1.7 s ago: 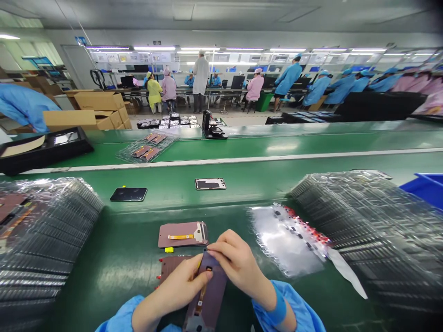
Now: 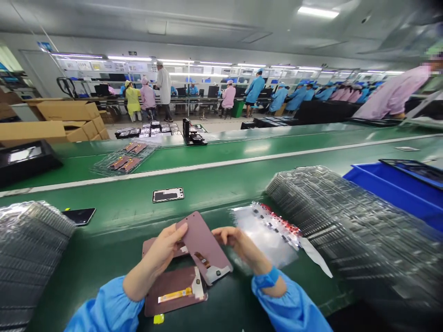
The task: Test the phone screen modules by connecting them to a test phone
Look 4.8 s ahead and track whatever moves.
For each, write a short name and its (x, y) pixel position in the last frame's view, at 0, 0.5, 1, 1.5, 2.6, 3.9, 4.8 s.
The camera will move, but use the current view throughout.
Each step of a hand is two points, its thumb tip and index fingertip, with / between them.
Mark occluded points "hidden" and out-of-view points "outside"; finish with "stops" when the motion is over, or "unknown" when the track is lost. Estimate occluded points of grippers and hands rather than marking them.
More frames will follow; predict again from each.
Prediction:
copper-backed phone screen module: (204, 247) (223, 237) (223, 238) (218, 258) (191, 280) (193, 283) (191, 285)
test phone chassis: (168, 195) (164, 196) (144, 204) (180, 275) (183, 281) stops
left hand: (190, 227)/(191, 233) (168, 201)/(161, 189) (139, 206)/(132, 197) (151, 279)/(160, 239) (178, 309)/(180, 246) (184, 303)/(181, 247) (178, 316)/(179, 249)
right hand: (237, 224)/(222, 239) (231, 220)/(209, 227) (226, 221)/(205, 227) (220, 278)/(213, 237) (196, 317)/(188, 269) (196, 314)/(186, 271) (193, 327)/(185, 273)

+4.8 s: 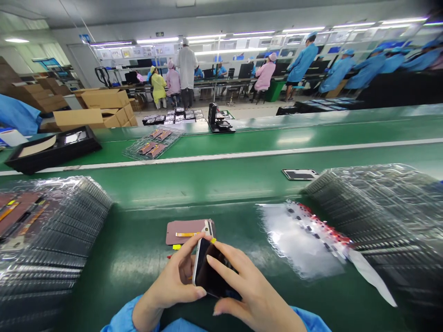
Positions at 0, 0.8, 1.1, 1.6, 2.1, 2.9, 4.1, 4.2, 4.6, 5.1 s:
copper-backed phone screen module: (215, 270) (210, 250) (214, 240) (208, 230) (214, 227) (171, 188) (144, 191) stops
test phone chassis: (209, 268) (210, 251) (214, 241) (208, 231) (214, 228) (171, 189) (144, 192) stops
copper-backed phone screen module: (198, 279) (198, 279) (198, 279) (198, 279) (198, 279) (191, 279) (210, 277) (212, 282) (215, 303) (210, 308)
clear protective film: hidden hidden hidden hidden hidden hidden (212, 262) (214, 267) (222, 284) (216, 288)
left hand: (201, 295)/(203, 234) (187, 224)/(203, 226) (205, 251)/(214, 248) (206, 252)/(212, 256) (213, 260)/(202, 279) (163, 184)/(153, 178) (210, 245)/(215, 246) (213, 248)/(218, 250) (223, 266)/(217, 279) (212, 253)/(221, 267)
right hand: (215, 309)/(208, 258) (227, 258)/(218, 265) (233, 250)/(220, 246) (230, 260)/(219, 252) (231, 252)/(219, 250) (206, 287)/(201, 273) (225, 260)/(216, 258) (226, 256)/(218, 258) (227, 247)/(221, 246) (225, 274)/(215, 267)

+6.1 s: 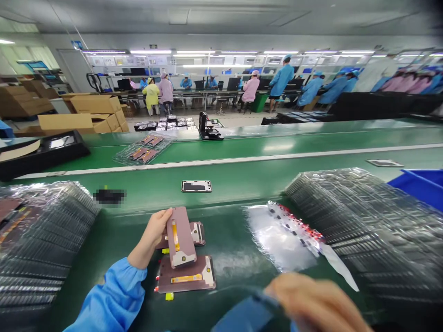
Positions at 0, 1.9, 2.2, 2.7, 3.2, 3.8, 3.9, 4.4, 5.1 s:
copper-backed phone screen module: (180, 237) (238, 235) (243, 244) (222, 257) (218, 269) (205, 266) stops
test phone chassis: (197, 186) (164, 196) (178, 239) (184, 260) (183, 262) (184, 257) (183, 258) (183, 259) (189, 256)
left hand: (176, 209)/(172, 219) (158, 193)/(150, 184) (163, 251)/(170, 216) (177, 291)/(187, 232) (186, 299)/(193, 235) (198, 298)/(196, 235) stops
right hand: (276, 295)/(269, 297) (248, 220)/(224, 220) (256, 240)/(236, 222) (227, 291)/(221, 246) (216, 298)/(212, 250) (203, 297)/(202, 254) stops

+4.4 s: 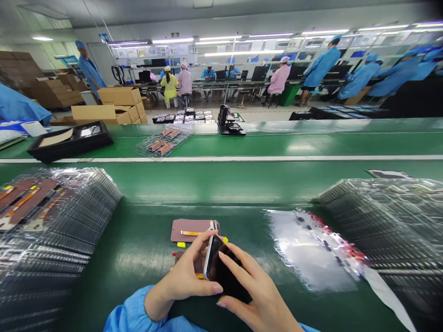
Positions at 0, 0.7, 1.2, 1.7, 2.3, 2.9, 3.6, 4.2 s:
copper-backed phone screen module: (226, 269) (233, 268) (240, 268) (234, 257) (228, 239) (221, 234) (239, 226) (205, 238)
test phone chassis: (217, 267) (225, 267) (233, 266) (235, 258) (228, 240) (221, 235) (239, 227) (205, 239)
left hand: (221, 296)/(216, 234) (220, 299)/(216, 235) (219, 302)/(218, 235) (205, 239)/(214, 227) (204, 229)/(217, 228) (205, 231)/(214, 229) (218, 255)/(202, 270) (197, 210)/(201, 206)
right hand: (222, 297)/(222, 255) (223, 297)/(221, 257) (221, 301)/(219, 257) (220, 291)/(230, 238) (240, 260)/(224, 249) (237, 265)/(222, 253) (249, 256)/(230, 247) (223, 253)/(212, 250)

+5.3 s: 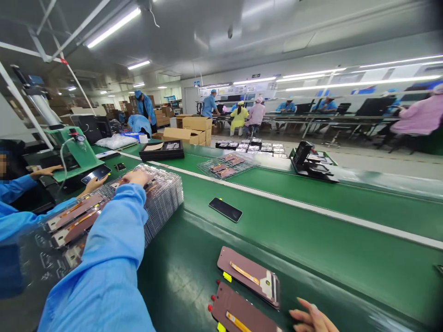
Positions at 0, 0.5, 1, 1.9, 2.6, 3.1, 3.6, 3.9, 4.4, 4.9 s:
copper-backed phone screen module: (141, 178) (188, 176) (292, 324) (286, 331) (281, 320) (262, 278) (264, 270) (329, 300) (384, 327) (381, 327)
test phone chassis: (439, 270) (439, 270) (439, 270) (439, 270) (439, 270) (439, 270) (439, 270) (439, 270) (333, 218) (299, 211)
clear protective film: hidden hidden (297, 320) (293, 329) (284, 318) outside outside hidden hidden hidden
left hand: (162, 168)/(157, 173) (185, 180)/(183, 183) (297, 321)/(293, 325) (296, 324)/(283, 331) (286, 291)/(281, 304) (266, 247)/(259, 250) (264, 243)/(258, 246) (324, 260)/(317, 270) (316, 224)/(307, 204) (286, 199)/(272, 188)

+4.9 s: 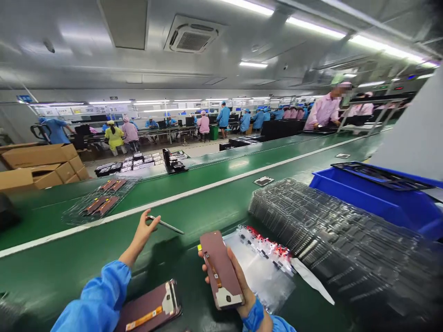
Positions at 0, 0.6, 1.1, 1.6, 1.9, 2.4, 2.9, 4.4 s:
copper-backed phone screen module: (221, 269) (200, 323) outside outside outside outside outside outside
test phone chassis: (166, 224) outside outside outside outside outside outside outside
left hand: (160, 217)/(151, 210) outside/(151, 308) outside/(152, 315) outside/(162, 313) outside/(162, 314) outside/(162, 314) outside/(162, 314) (133, 316)/(150, 292)
right hand: (226, 248)/(204, 252) outside/(193, 299) outside/(179, 329) outside outside outside outside outside

